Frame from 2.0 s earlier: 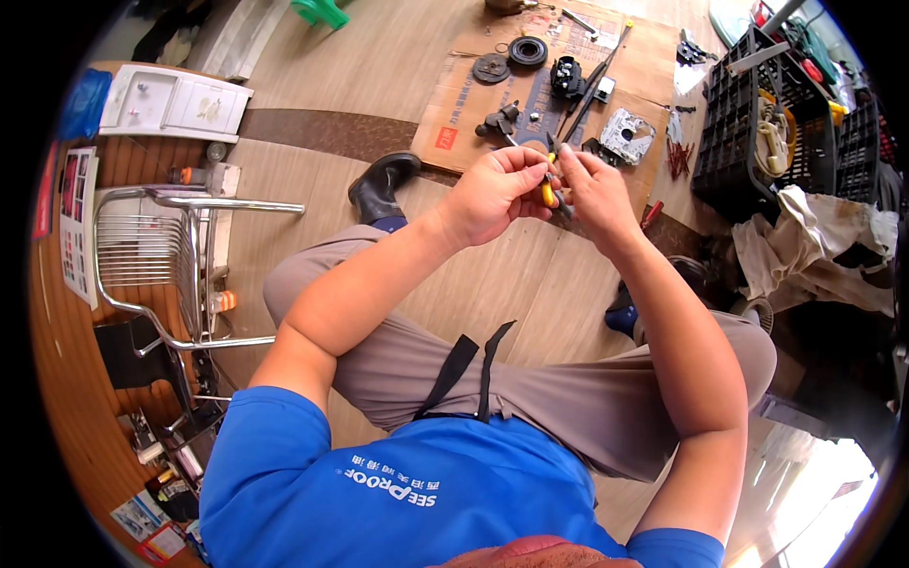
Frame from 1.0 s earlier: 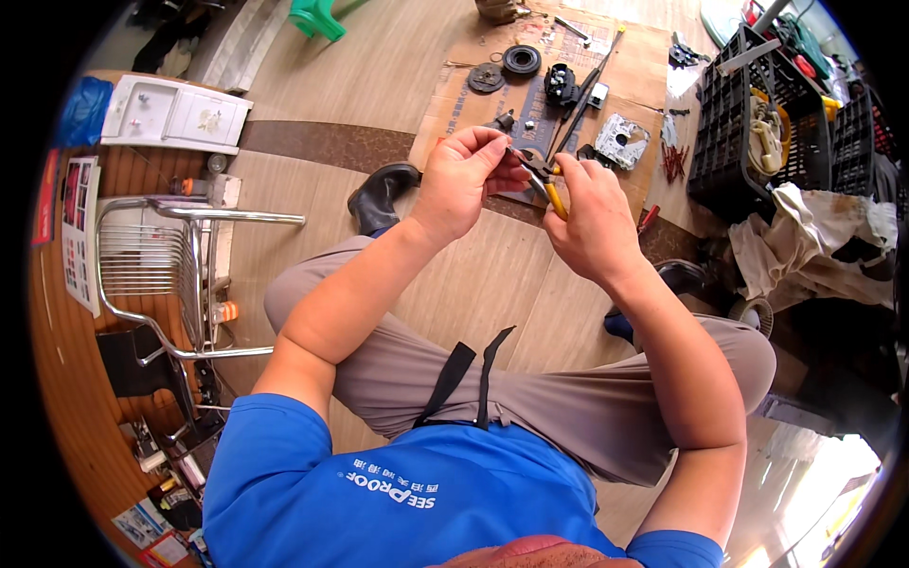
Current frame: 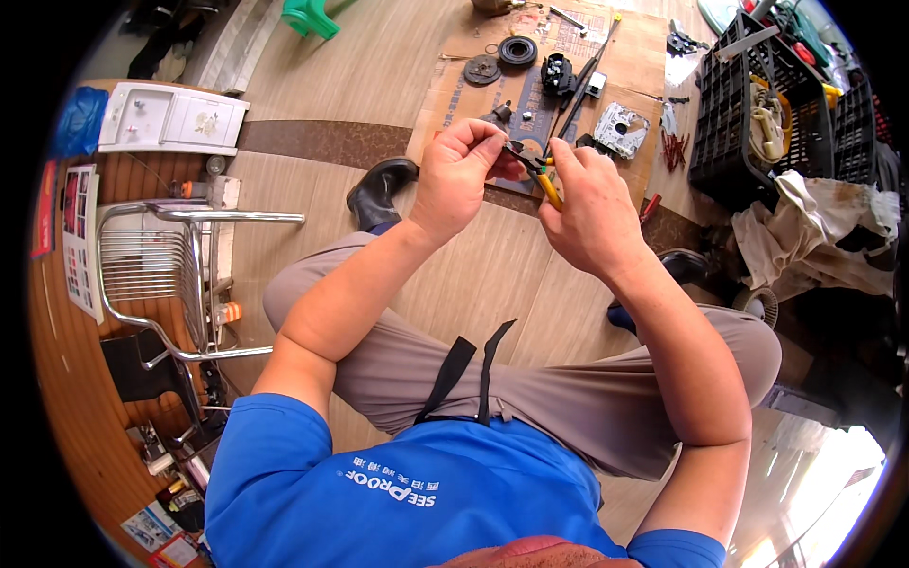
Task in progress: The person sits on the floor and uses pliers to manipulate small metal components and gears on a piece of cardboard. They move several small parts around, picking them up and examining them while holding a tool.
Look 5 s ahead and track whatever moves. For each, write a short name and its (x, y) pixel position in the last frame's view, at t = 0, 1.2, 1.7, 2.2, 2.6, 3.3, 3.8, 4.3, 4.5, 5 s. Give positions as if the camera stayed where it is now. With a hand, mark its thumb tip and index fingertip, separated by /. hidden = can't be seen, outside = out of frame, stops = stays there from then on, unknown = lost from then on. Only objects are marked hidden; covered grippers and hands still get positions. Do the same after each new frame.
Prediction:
left hand: (499, 136)/(507, 139) (495, 133)/(503, 139) (496, 133)/(505, 139) (498, 139)/(505, 143) (494, 134)/(505, 138) (493, 137)/(505, 141) (494, 141)/(503, 145) (491, 133)/(507, 147) (488, 127)/(505, 152) (491, 129)/(503, 158)
right hand: (554, 197)/(562, 147) (550, 198)/(557, 147) (548, 200)/(558, 149) (551, 199)/(558, 168) (549, 198)/(560, 164) (560, 195)/(566, 148) (560, 193)/(564, 172) (555, 189)/(561, 172) (556, 189)/(559, 174) (544, 207)/(547, 194)

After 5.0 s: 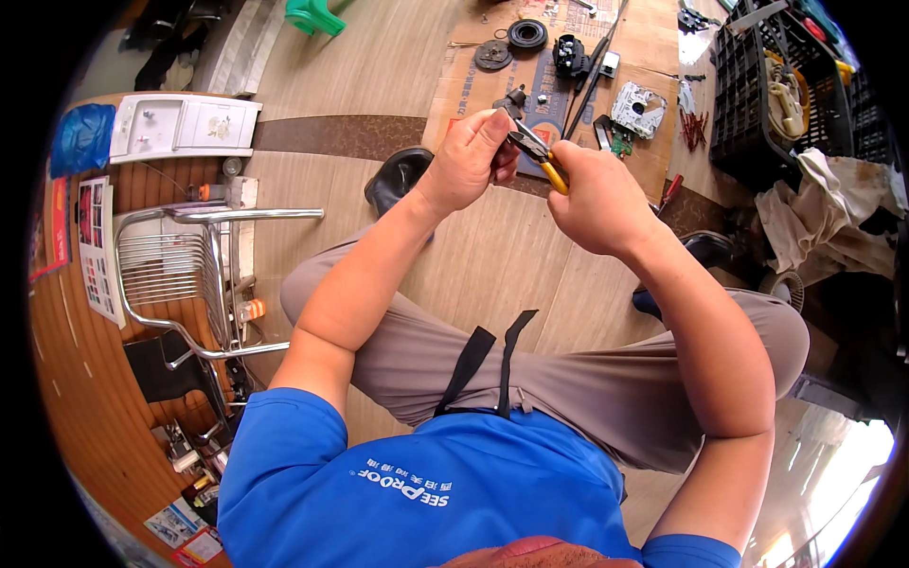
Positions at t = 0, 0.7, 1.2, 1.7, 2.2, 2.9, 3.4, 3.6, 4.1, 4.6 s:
right hand: (561, 189)/(563, 175) (547, 201)/(545, 194) (557, 184)/(565, 163) (543, 200)/(543, 196) (556, 191)/(561, 158) (559, 189)/(567, 162) (548, 198)/(556, 190) (538, 203)/(537, 203) (554, 192)/(563, 169) (557, 187)/(566, 162)

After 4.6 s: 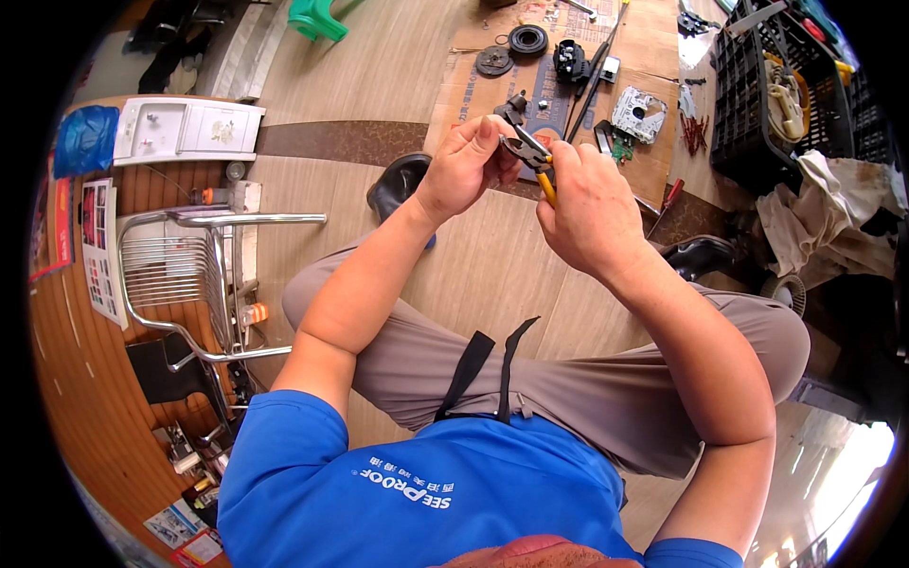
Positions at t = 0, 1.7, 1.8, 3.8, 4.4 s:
yellow-handled pliers: (541, 168) (538, 173) (537, 173) (570, 134) (541, 115)
small metal wire piece: (501, 138) (510, 142) (509, 142) (532, 144) (502, 54)
left hand: (485, 118)/(516, 145) (497, 125)/(512, 150) (496, 125)/(512, 150) (509, 118)/(534, 145) (516, 48)/(555, 77)
right hand: (555, 193)/(564, 168) (543, 203)/(546, 200) (543, 203)/(544, 201) (555, 136)/(575, 132) unknown

